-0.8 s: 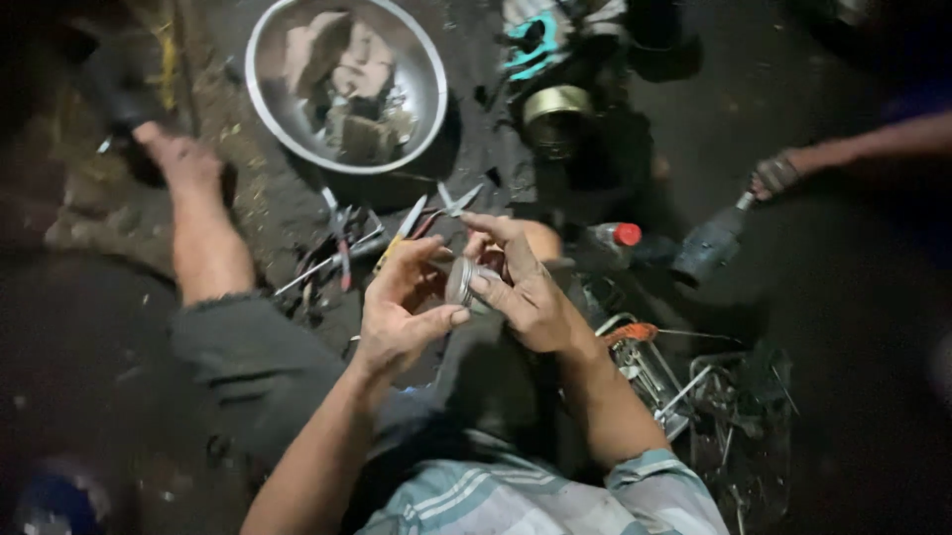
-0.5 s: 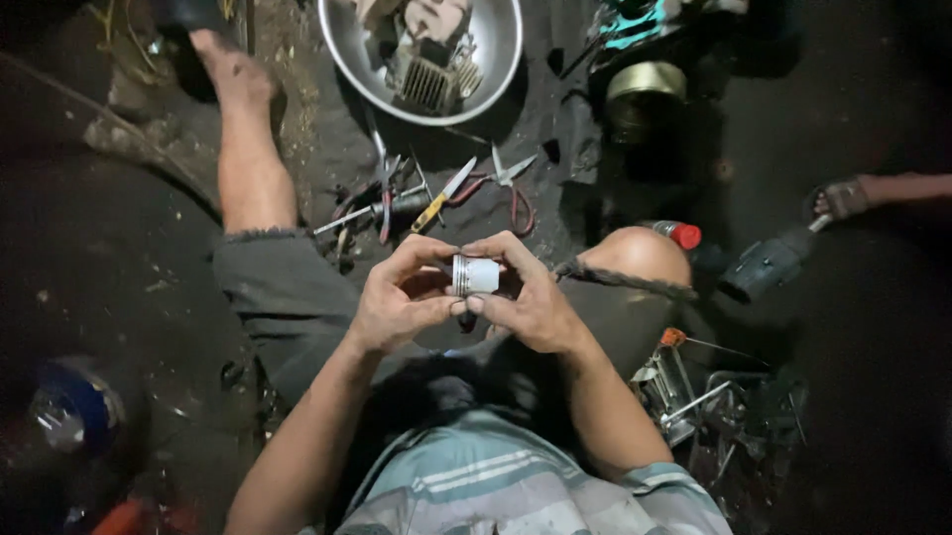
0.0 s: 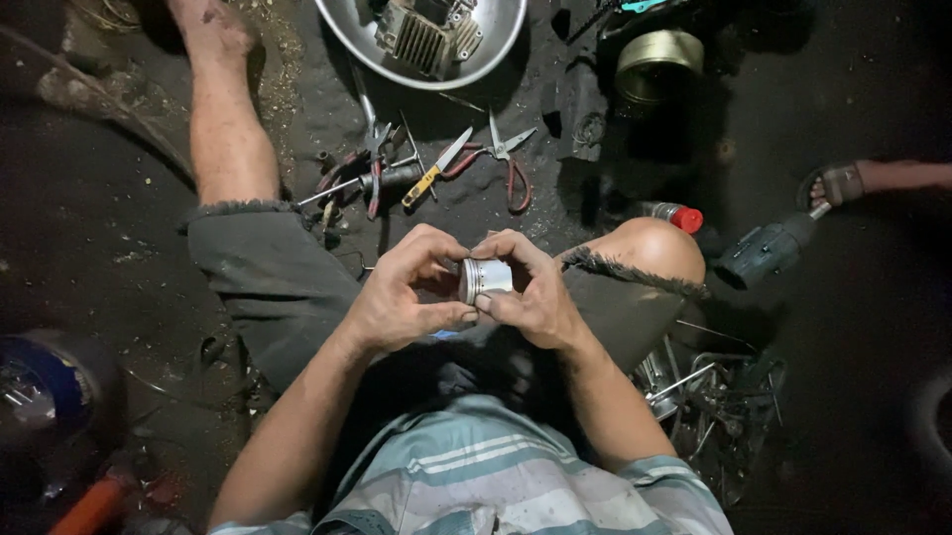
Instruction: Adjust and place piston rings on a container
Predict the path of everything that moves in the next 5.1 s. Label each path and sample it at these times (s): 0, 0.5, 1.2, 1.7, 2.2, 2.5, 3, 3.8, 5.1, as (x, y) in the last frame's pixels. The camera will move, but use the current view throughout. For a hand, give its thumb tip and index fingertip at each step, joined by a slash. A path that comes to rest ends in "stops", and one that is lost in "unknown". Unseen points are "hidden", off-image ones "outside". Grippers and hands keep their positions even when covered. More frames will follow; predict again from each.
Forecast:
left hand: (472, 311)/(465, 251) (472, 322)/(468, 248) (466, 322)/(456, 262) (464, 308)/(452, 246) (467, 307)/(443, 228) (464, 311)/(445, 235) (467, 308)/(450, 240) (464, 314)/(452, 244) (458, 308)/(469, 284)
right hand: (479, 300)/(480, 251) (475, 310)/(483, 264) (471, 319)/(486, 273) (475, 317)/(483, 260) (494, 302)/(492, 249) (492, 308)/(491, 251) (471, 314)/(488, 259) (469, 318)/(489, 272) (465, 317)/(478, 272)

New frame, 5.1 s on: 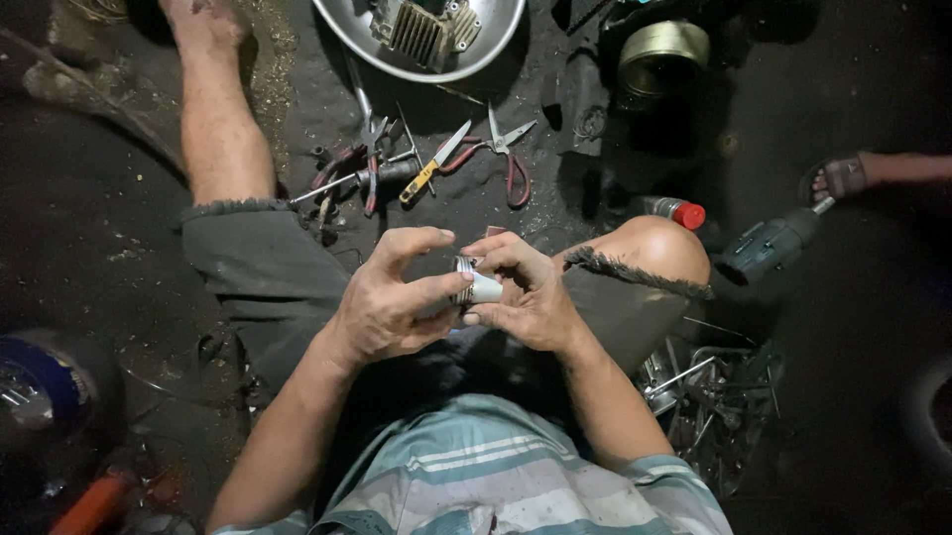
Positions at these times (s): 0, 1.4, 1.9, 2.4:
left hand: (455, 305)/(467, 281) (466, 315)/(454, 257) stops

